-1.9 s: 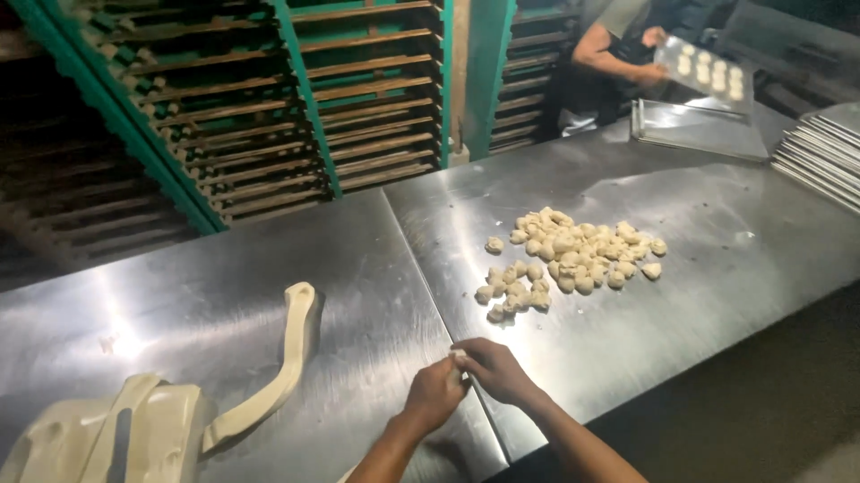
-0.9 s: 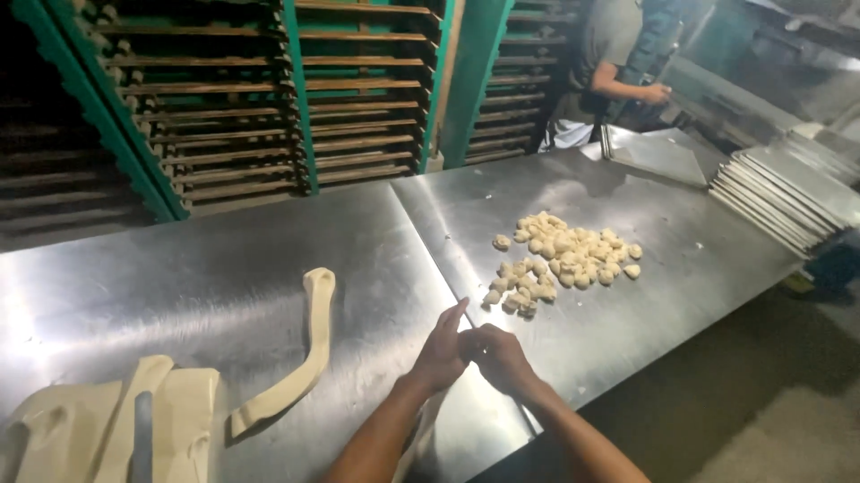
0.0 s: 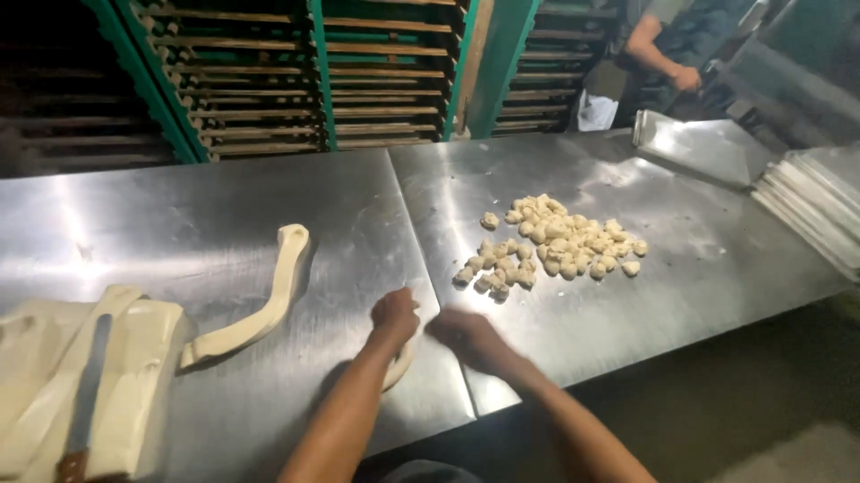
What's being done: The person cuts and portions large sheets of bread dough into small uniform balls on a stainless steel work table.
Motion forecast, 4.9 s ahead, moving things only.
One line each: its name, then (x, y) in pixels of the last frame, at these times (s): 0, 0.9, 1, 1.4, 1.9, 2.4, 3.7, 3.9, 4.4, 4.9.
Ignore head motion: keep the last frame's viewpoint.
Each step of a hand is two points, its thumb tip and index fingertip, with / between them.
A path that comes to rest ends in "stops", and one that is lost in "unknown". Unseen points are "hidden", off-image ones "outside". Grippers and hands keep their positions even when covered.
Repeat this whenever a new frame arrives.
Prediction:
short rope of dough: (400, 362) (370, 384) (366, 387) (424, 305) (395, 341) (367, 375) (391, 359) (441, 334) hidden hidden
left hand: (415, 308)/(412, 299) (431, 310)/(428, 314) (415, 308)/(412, 311) (430, 306)/(428, 280) (448, 320)/(447, 321) (390, 322)/(397, 277) (398, 317)/(394, 307) (422, 335)/(429, 296) (457, 330)/(455, 332) (367, 317)/(376, 288)
right hand: (436, 340)/(441, 332) (442, 311)/(444, 330) (413, 339)/(418, 359) (439, 305)/(440, 290) (457, 291)/(454, 303) (398, 314)/(402, 295) (420, 365)/(419, 357) (433, 337)/(436, 314) (462, 305)/(457, 309) (360, 323)/(364, 298)

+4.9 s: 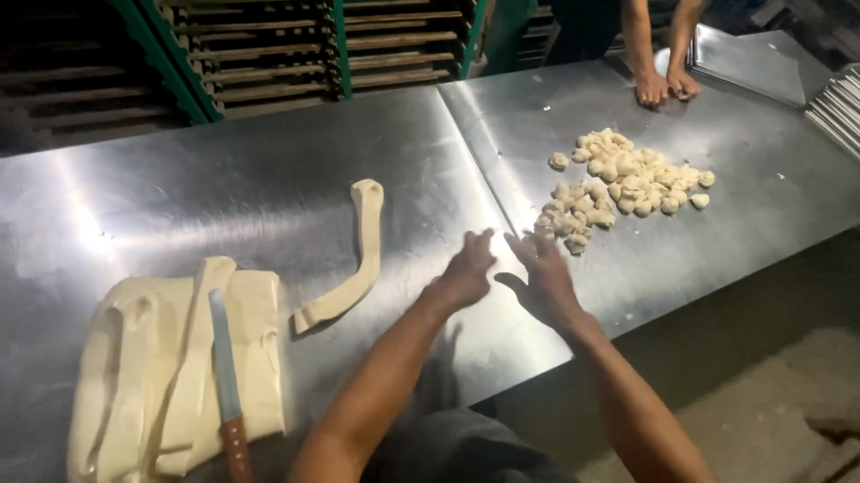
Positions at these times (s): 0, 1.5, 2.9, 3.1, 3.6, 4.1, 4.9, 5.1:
left hand: (481, 267)/(486, 239) (581, 273)/(568, 278) (547, 267)/(537, 270) (563, 258)/(559, 267) (516, 262)/(512, 234) (573, 253)/(570, 255) (483, 284)/(494, 299) (427, 330)/(411, 318)
right hand: (499, 275)/(502, 251) (589, 242)/(581, 240) (554, 244)/(549, 237) (576, 238)/(566, 250) (555, 263)/(557, 242) (592, 225)/(578, 225) (482, 299)/(473, 283) (449, 288)/(444, 287)

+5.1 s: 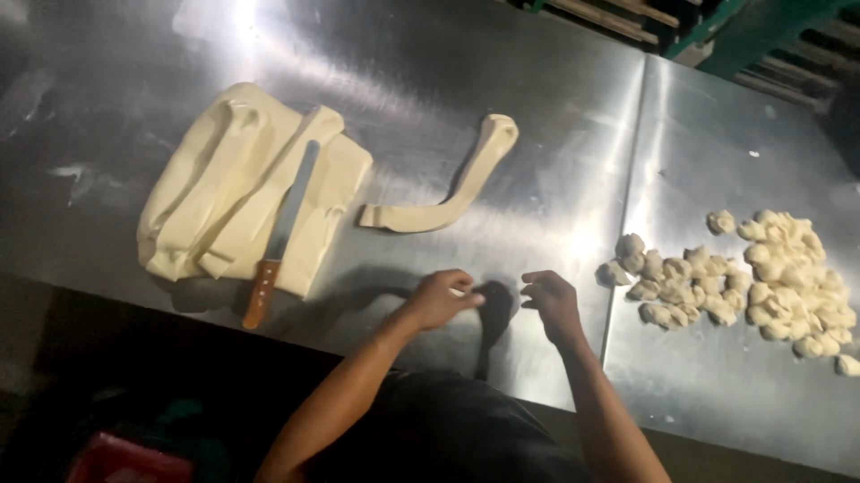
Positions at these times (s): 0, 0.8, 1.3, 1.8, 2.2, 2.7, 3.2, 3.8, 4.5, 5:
long strip of dough: (460, 201) (462, 204) (491, 295) (496, 319) (485, 300) (517, 277) (529, 279) (493, 287) (466, 284) (483, 280)
left hand: (483, 303)/(475, 282) (400, 221)/(403, 191) (408, 254)/(408, 250) (421, 295)/(431, 275) (457, 302)/(450, 259) (463, 250)/(458, 212) (472, 202)/(483, 185) (529, 374)/(509, 348) (655, 363)/(637, 305) (678, 377)/(685, 337)
right hand: (529, 280)/(524, 276) (493, 134)/(504, 124) (588, 363)/(598, 351) (451, 315)/(453, 285) (464, 292)/(470, 275) (564, 302)/(579, 281) (586, 380)/(621, 362) (605, 404)/(603, 378) outside/(698, 468) outside

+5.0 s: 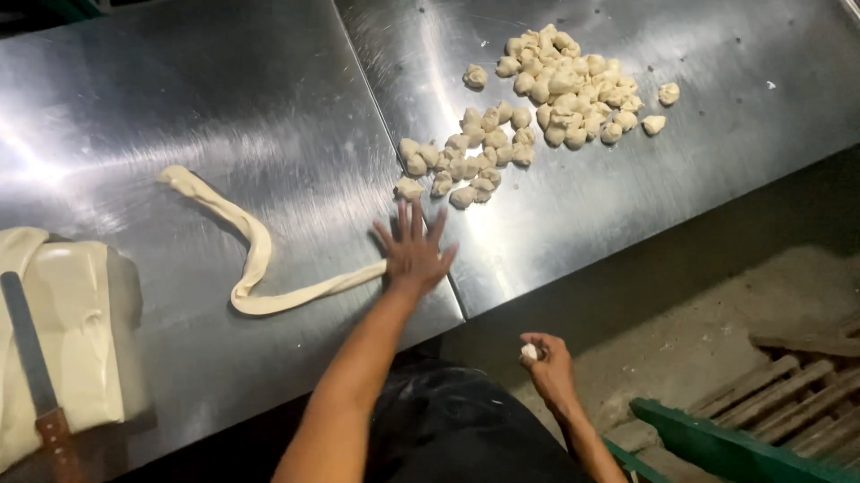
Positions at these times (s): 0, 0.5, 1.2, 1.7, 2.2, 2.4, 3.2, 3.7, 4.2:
long strip of dough: (254, 268) (216, 285) (185, 260) (246, 225) (222, 237) (194, 247) (211, 219) (195, 233) (231, 240)
left hand: (452, 248)/(439, 210) (404, 304)/(392, 291) (337, 274)/(336, 273) (332, 215)/(330, 209) (326, 239)/(323, 223) (321, 243)/(318, 208) (318, 243)/(318, 243) (309, 241)/(308, 231) (358, 226)/(357, 228)
right hand: (520, 352)/(524, 335) (422, 290)/(416, 277) (321, 244)/(329, 247) (302, 296)/(306, 296) (347, 216)/(332, 201) (311, 245)/(297, 231) (337, 245)/(337, 261) (327, 232)/(320, 219) (367, 187)/(372, 203)

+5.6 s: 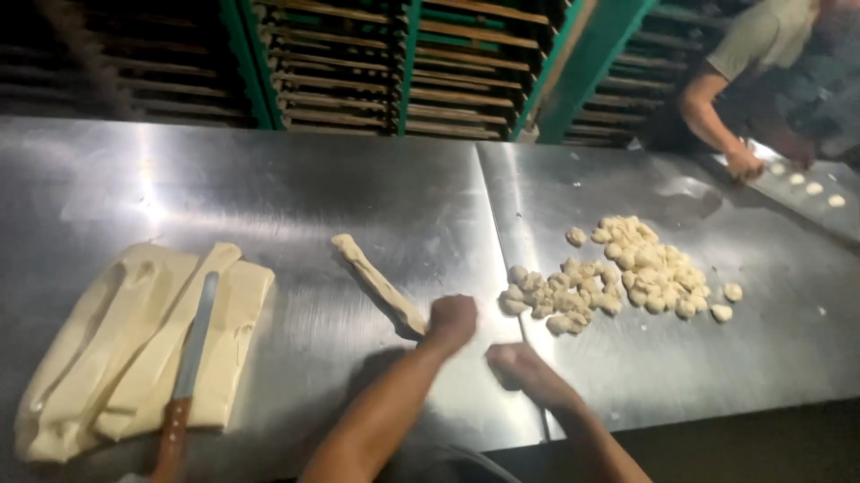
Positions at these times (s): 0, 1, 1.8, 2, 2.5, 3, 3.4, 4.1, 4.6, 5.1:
long strip of dough: (392, 298) (376, 308) (360, 305) (369, 312) (388, 302) (373, 291) (345, 291) (367, 331) (377, 354) (370, 333)
left hand: (467, 312)/(466, 313) (516, 313)/(513, 311) (458, 318)/(466, 316) (478, 317)/(466, 317) (489, 298)/(488, 300) (451, 303)/(454, 272) (468, 311)/(467, 298) (417, 312)/(420, 308) (475, 330)/(463, 329) (449, 328)/(446, 327)
right hand: (503, 343)/(501, 360) (533, 284)/(523, 298) (494, 299)/(495, 286) (484, 311)/(483, 301) (502, 267)/(498, 278) (458, 310)/(460, 291) (484, 283)/(476, 275) (448, 343)/(452, 339) (475, 299)/(468, 295) (462, 324)/(458, 333)

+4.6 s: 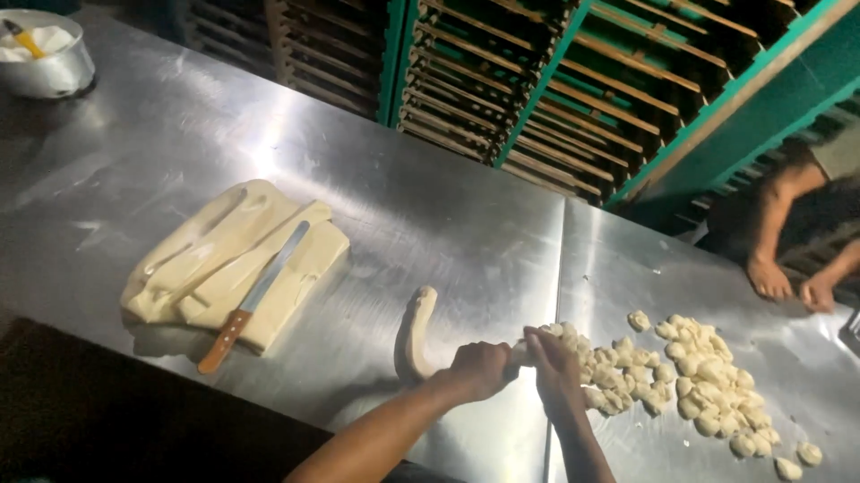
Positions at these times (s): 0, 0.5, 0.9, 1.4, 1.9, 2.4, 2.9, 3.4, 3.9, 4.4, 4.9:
long strip of dough: (417, 352) (415, 332) (412, 325) (421, 327) (412, 348) (404, 367) (465, 352) (454, 325) (448, 359) (515, 328) (440, 359)
left hand: (516, 370)/(505, 365) (489, 359)/(487, 357) (461, 366)/(493, 329) (489, 371)/(487, 364) (514, 345)/(512, 329) (437, 324)/(437, 319) (494, 345)/(483, 348) (506, 328)/(500, 331) (486, 334)/(500, 309) (511, 346)/(511, 341) (458, 327)/(472, 297)
right hand: (529, 339)/(523, 333) (504, 360)/(497, 368) (479, 366)/(494, 354) (511, 347)/(515, 340) (532, 290)/(527, 276) (479, 352)/(483, 341) (522, 340)/(518, 319) (522, 322)/(510, 335) (497, 336)/(503, 320) (535, 327)/(524, 332) (514, 327)/(529, 311)

